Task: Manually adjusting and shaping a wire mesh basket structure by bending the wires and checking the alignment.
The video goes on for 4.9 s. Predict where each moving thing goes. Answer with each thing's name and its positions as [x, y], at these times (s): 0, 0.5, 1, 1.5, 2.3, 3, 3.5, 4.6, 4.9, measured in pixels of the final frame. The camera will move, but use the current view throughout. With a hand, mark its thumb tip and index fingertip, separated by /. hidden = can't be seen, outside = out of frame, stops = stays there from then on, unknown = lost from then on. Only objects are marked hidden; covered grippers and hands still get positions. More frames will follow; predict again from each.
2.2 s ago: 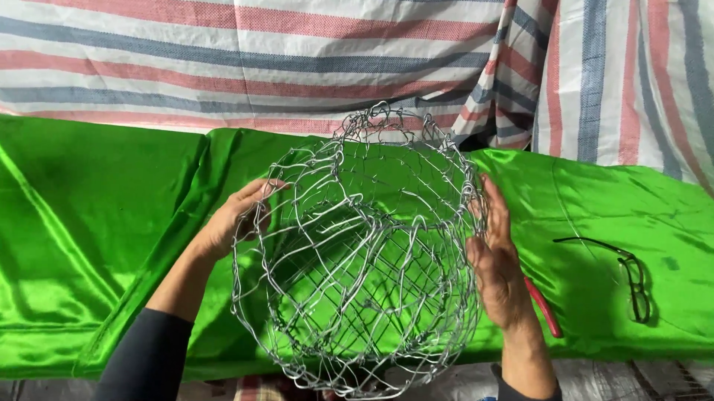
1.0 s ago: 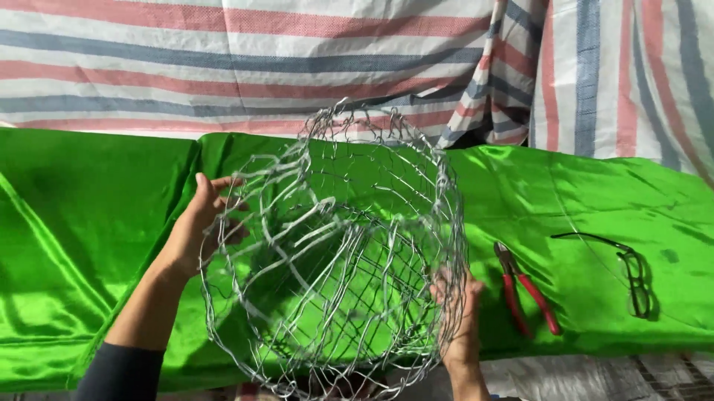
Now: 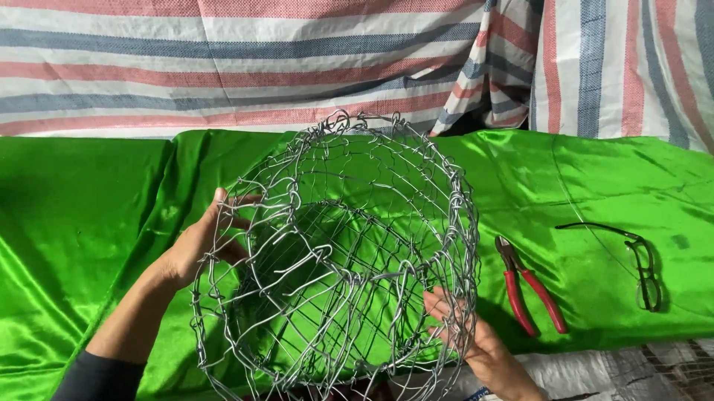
silver wire mesh basket: [338, 262] [334, 262] [340, 257] [351, 257] [344, 254] [346, 256] [347, 253] [354, 254] [355, 248]
left hand: [216, 192]/[261, 198] [216, 191]/[258, 201] [204, 200]/[254, 214] [227, 199]/[253, 213] [245, 176]/[277, 184] [264, 180]/[289, 195] [202, 202]/[244, 214] [190, 217]/[236, 223] [198, 246]/[225, 241]
right hand: [450, 337]/[439, 292] [448, 328]/[438, 289] [455, 293]/[448, 257] [460, 297]/[447, 256] [454, 294]/[441, 259] [453, 295]/[442, 258] [452, 296]/[442, 260] [458, 291]/[444, 262] [458, 293]/[449, 258]

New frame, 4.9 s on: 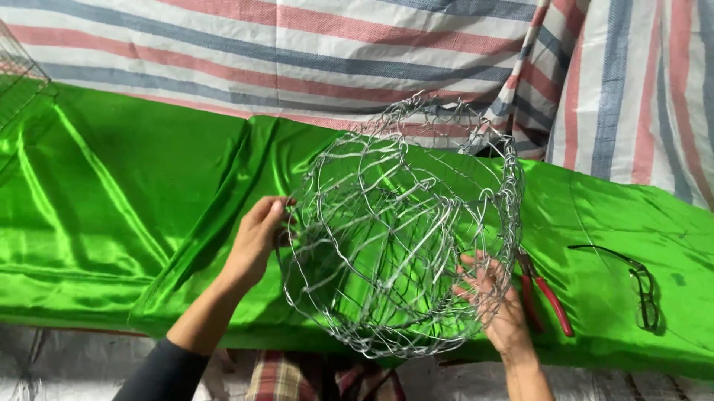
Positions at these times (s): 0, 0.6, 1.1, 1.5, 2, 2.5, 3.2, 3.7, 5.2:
silver wire mesh basket: [402, 227] [388, 208] [383, 210] [385, 206] [381, 201] [386, 206] [375, 204] [368, 200] [384, 193]
left hand: [279, 202]/[296, 204] [256, 196]/[276, 195] [251, 243]/[259, 231] [263, 252]/[270, 248] [259, 247]/[273, 224] [268, 252]/[280, 232] [266, 241]/[276, 218] [262, 242]/[274, 225] [301, 278]/[293, 246]
right hand: [483, 280]/[476, 252] [464, 284]/[467, 251] [467, 313]/[472, 294] [460, 310]/[448, 288] [459, 302]/[438, 301] [452, 300]/[439, 300] [444, 212]/[463, 157] [424, 201]/[438, 157] [472, 269]/[454, 273]

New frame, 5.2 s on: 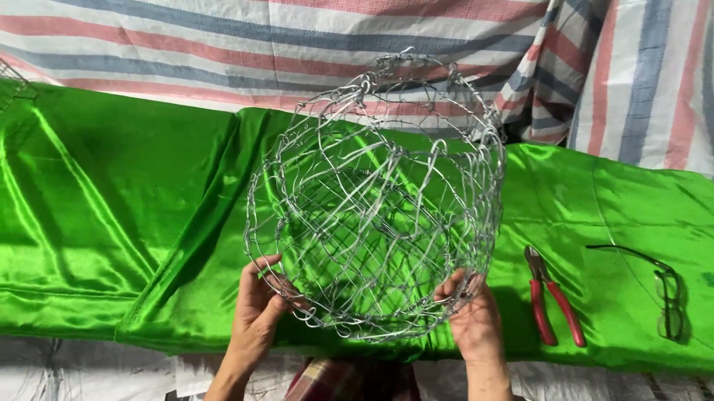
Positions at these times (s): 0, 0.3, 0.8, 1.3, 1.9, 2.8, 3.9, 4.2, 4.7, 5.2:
silver wire mesh basket: [376, 198] [374, 197] [369, 212] [388, 226] [385, 227] [388, 216] [384, 212] [386, 213] stops
left hand: [282, 296]/[277, 258] [276, 292]/[273, 261] [224, 222]/[236, 203] [253, 188]/[278, 179] [307, 122]/[330, 136] [336, 134]/[327, 168] [357, 157]/[361, 161] [363, 146]/[356, 166] [280, 146]/[299, 159] [278, 163]/[290, 156]
right hand: [472, 279]/[453, 282] [466, 285]/[445, 287] [496, 256]/[480, 235] [487, 286]/[474, 258] [496, 233]/[496, 170] [508, 229]/[481, 193] [504, 222]/[478, 193] [505, 219]/[482, 193] [499, 252]/[503, 193] [473, 334]/[499, 294]

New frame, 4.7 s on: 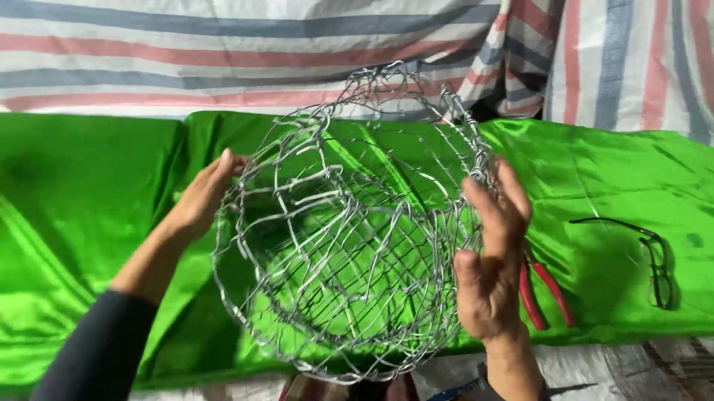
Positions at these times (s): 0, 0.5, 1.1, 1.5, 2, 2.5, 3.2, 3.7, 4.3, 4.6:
silver wire mesh basket: [353, 225] [357, 224] [366, 210] [361, 216] [361, 219] [358, 216] [355, 213] [360, 217] stops
left hand: [229, 155]/[257, 165] [229, 174]/[245, 164] [275, 171]/[274, 186] [230, 184]/[232, 207] [235, 209]/[248, 229] [235, 213]/[236, 214] [232, 208]/[239, 211] [209, 243]/[235, 238] [223, 243]/[234, 240] [214, 272]/[229, 251]
right hand: [472, 259]/[473, 188] [458, 341]/[483, 292] [459, 324]/[475, 287] [460, 322]/[476, 285] [458, 319]/[478, 285] [454, 311]/[475, 281] [447, 315]/[465, 280] stops

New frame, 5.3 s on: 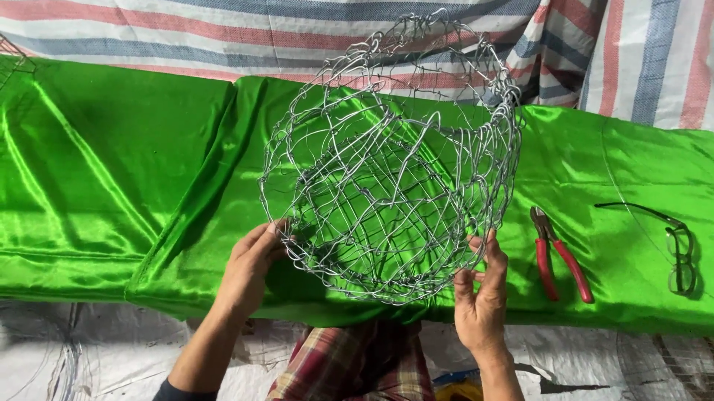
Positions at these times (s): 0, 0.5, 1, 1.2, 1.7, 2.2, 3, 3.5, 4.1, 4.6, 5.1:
silver wire mesh basket: [390, 160] [391, 163] [392, 165] [393, 167] [391, 164] [392, 156] [393, 159] [391, 161] [392, 162] [389, 156] [366, 167]
left hand: [277, 228]/[293, 222] [280, 209]/[267, 187] [274, 234]/[261, 200] [268, 238]/[261, 211] [264, 235]/[261, 234] [285, 257]/[267, 237] [340, 287]/[293, 245] [359, 311]/[328, 275] [375, 300]/[344, 287] [238, 234]/[240, 205] [229, 141]/[256, 131]
right hand: [462, 271]/[492, 237] [497, 274]/[523, 243] [497, 239]/[478, 211] [498, 238]/[481, 209] [491, 236]/[476, 209] [483, 308]/[487, 288] [375, 296]/[394, 295] [431, 307]/[455, 286] [413, 300]/[434, 283] [508, 261]/[506, 233] [441, 297]/[461, 252]

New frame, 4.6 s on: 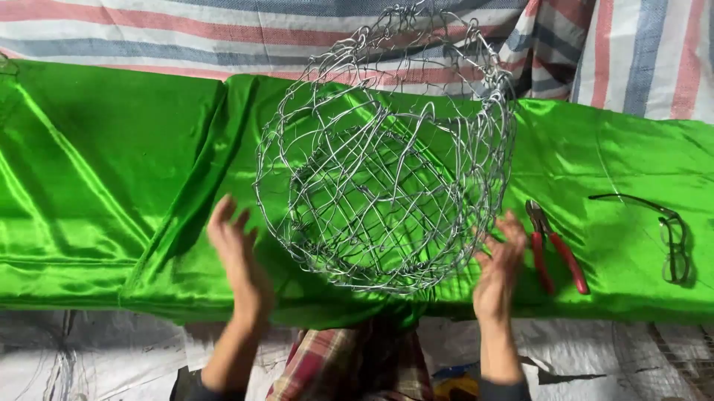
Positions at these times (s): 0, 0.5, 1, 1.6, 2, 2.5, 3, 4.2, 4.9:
silver wire mesh basket: [386, 151] [364, 163] [367, 163] [365, 161] [363, 162] [364, 162] [363, 169] [372, 175] [370, 176]
left hand: [236, 232]/[238, 203] [224, 139]/[251, 129] [356, 317]/[338, 284] [357, 316]/[334, 297] [353, 319]/[329, 300] [349, 319]/[325, 296] [228, 184]/[246, 169] [360, 327]/[313, 311] [231, 206]/[238, 176]
right hand: [506, 254]/[503, 226] [441, 290]/[459, 245] [382, 310]/[400, 285] [390, 308]/[409, 290] [419, 301]/[435, 283] [425, 295]/[433, 288] [501, 219]/[481, 188] [394, 313]/[418, 307] [498, 225]/[480, 194]

